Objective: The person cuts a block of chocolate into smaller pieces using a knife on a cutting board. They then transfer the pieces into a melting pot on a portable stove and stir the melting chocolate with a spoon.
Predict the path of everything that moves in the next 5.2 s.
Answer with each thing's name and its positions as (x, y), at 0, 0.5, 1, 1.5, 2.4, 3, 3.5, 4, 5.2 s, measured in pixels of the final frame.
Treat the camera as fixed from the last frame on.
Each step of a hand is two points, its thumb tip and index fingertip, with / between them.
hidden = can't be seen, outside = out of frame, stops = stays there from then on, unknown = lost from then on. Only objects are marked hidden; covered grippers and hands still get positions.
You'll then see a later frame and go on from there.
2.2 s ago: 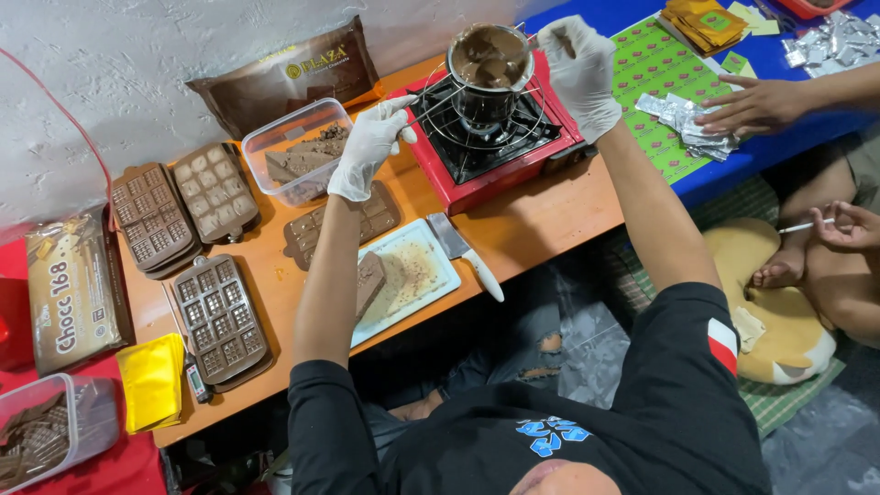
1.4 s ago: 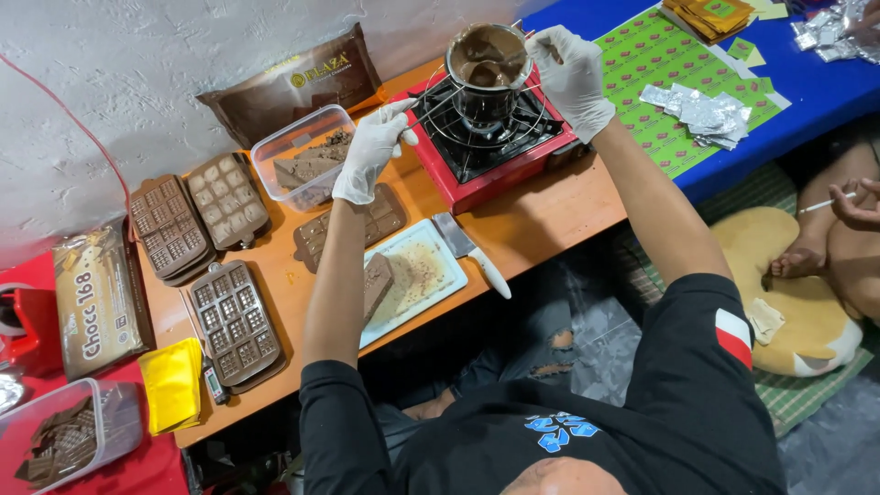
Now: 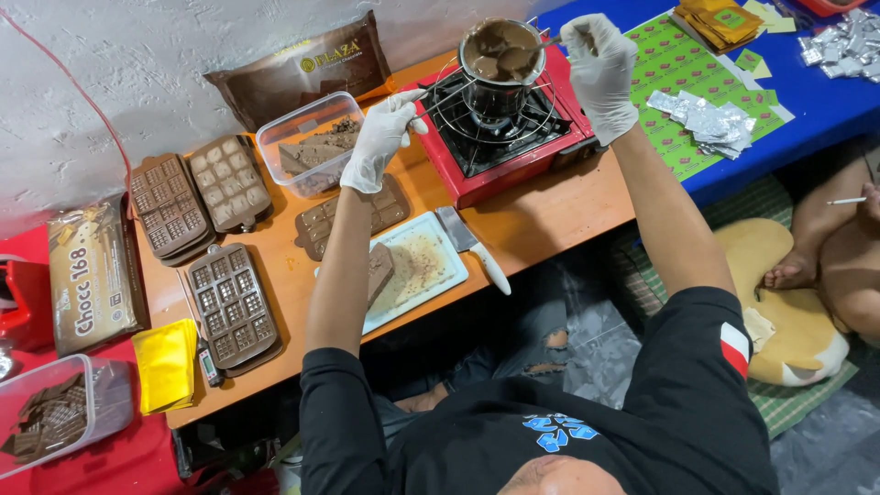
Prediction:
metal spoon: (539, 48) (529, 61) (527, 47) (533, 35) (530, 44) (536, 49) (531, 41) (532, 44) (532, 30)

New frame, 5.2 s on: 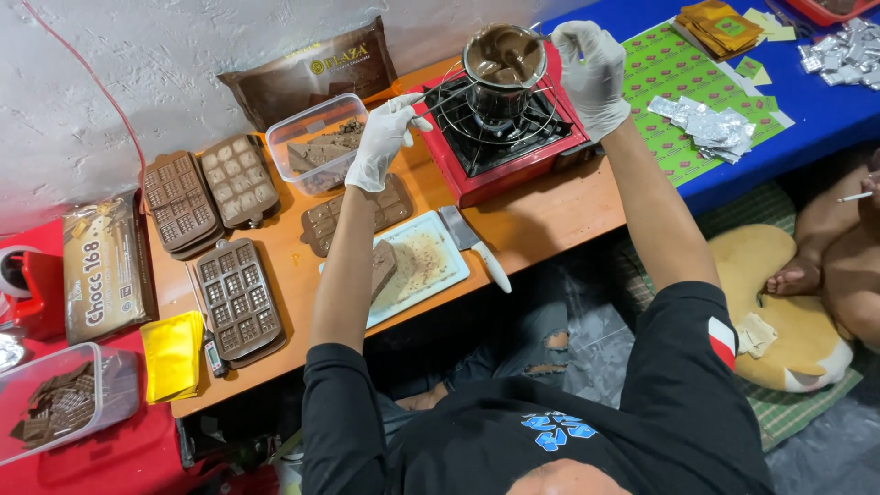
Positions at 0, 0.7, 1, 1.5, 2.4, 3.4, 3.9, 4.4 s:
metal spoon: (535, 36) (539, 43) (539, 54) (542, 51) (545, 45) (546, 50) (540, 50) (545, 46)
left hand: (412, 110)/(425, 98) (426, 126)/(440, 119) (455, 148)/(465, 168) (408, 193)/(407, 171) (387, 277)/(367, 248) stops
right hand: (562, 32)/(557, 37) (574, 40)/(567, 45) (576, 39)/(569, 45) (581, 39)/(577, 44) (583, 39)/(578, 37) (587, 42)/(581, 49) (581, 41)/(575, 42) (578, 40)/(572, 51)

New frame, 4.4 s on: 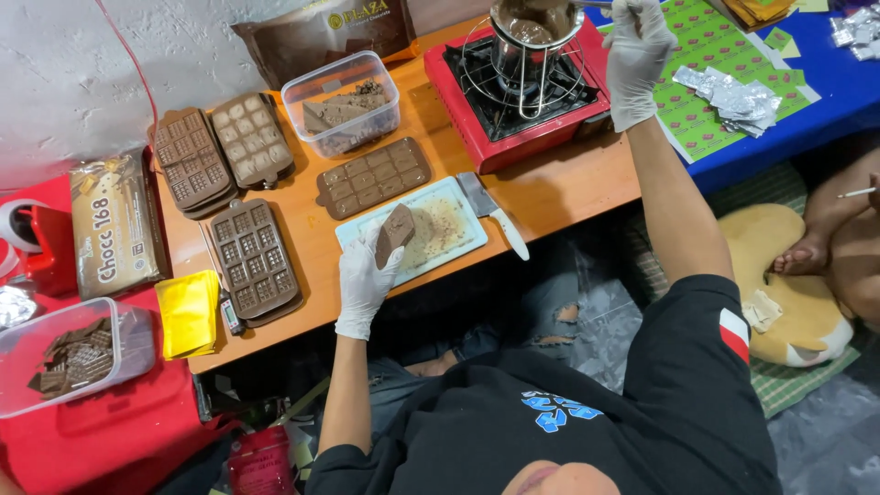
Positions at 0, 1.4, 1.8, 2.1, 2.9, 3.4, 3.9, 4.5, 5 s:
metal spoon: (580, 4) (372, 74) (384, 98) stops
white-handled knife: (492, 212) hidden hidden hidden (487, 207) (491, 206) (436, 229) stops
left hand: (399, 249)/(378, 219) (400, 245)/(377, 216) (398, 245)/(377, 214) (399, 245)/(375, 216) (407, 247)/(379, 221) (420, 245)/(394, 216) (421, 247)/(398, 213) (419, 247)/(399, 217) (420, 247)/(401, 219)
right hand: outside/(607, 12) (409, 72)/(403, 79) (400, 92)/(401, 96) (394, 91)/(393, 100) (488, 224)/(506, 205) (494, 221)/(499, 212) (438, 249)/(455, 251) (434, 251)/(452, 257) (434, 252)/(447, 255)

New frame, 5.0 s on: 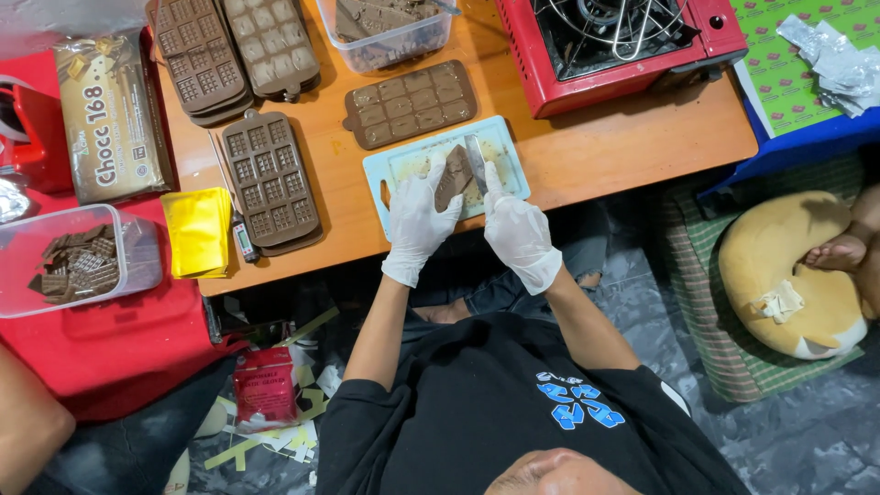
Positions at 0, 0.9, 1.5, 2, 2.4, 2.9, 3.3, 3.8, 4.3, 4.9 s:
right hand: (478, 206)/(489, 211) (490, 211)/(488, 165) (489, 209)/(487, 163) (486, 200)/(485, 157) (485, 201)/(483, 162) (481, 197)/(481, 153) (489, 226)/(488, 183) (490, 198)/(497, 188) (488, 201)/(489, 179) (488, 200)/(484, 159)

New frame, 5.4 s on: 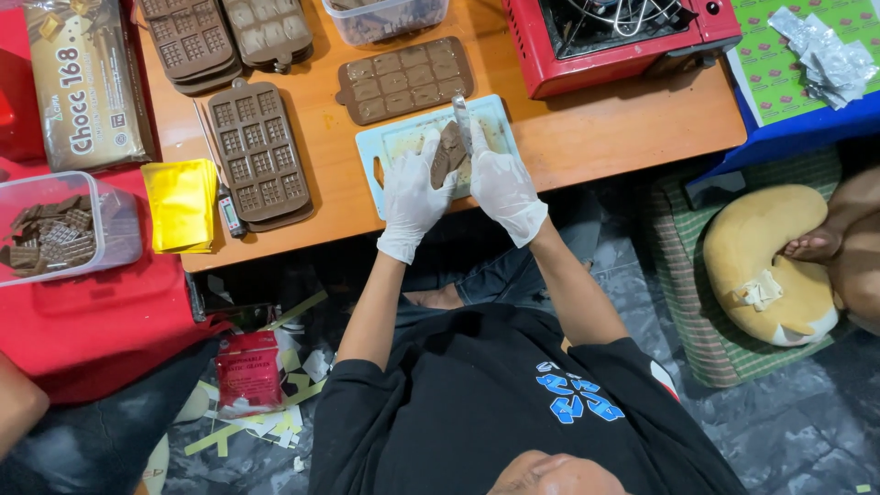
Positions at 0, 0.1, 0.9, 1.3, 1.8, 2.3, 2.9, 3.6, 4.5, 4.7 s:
white-handled knife: (470, 143) (470, 144) (474, 156) (470, 143) (472, 155) (475, 173) (489, 160) (476, 156) (469, 145) (466, 137)
right hand: (476, 166)/(476, 121) (477, 168)/(477, 124) (479, 179)/(478, 141) (475, 162)/(473, 113) (476, 179)/(476, 134) (479, 196)/(479, 154) (486, 160)/(491, 155) (483, 168)/(484, 139) (475, 164)/(474, 122) (475, 160)/(475, 117)

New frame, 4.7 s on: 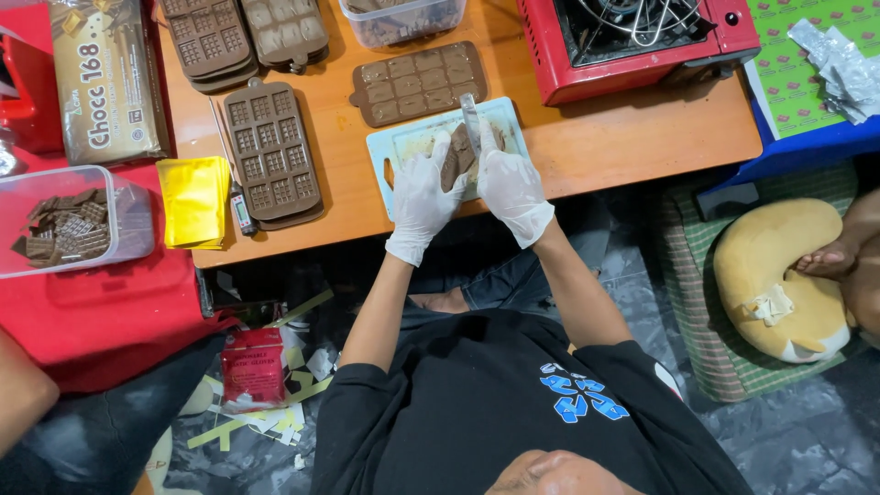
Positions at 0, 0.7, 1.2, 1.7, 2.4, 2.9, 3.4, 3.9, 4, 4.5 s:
white-handled knife: (478, 143) (482, 156) (483, 160) (480, 150) (481, 151) (517, 153) (487, 160) (482, 160) stops
right hand: (487, 166)/(488, 123) (490, 186)/(489, 138) (492, 182)/(489, 143) (480, 164)/(481, 122) (488, 169)/(488, 130) (516, 158)/(517, 126) (495, 175)/(489, 139) (491, 179)/(487, 141) (489, 182)/(487, 140) (489, 182)/(486, 133)

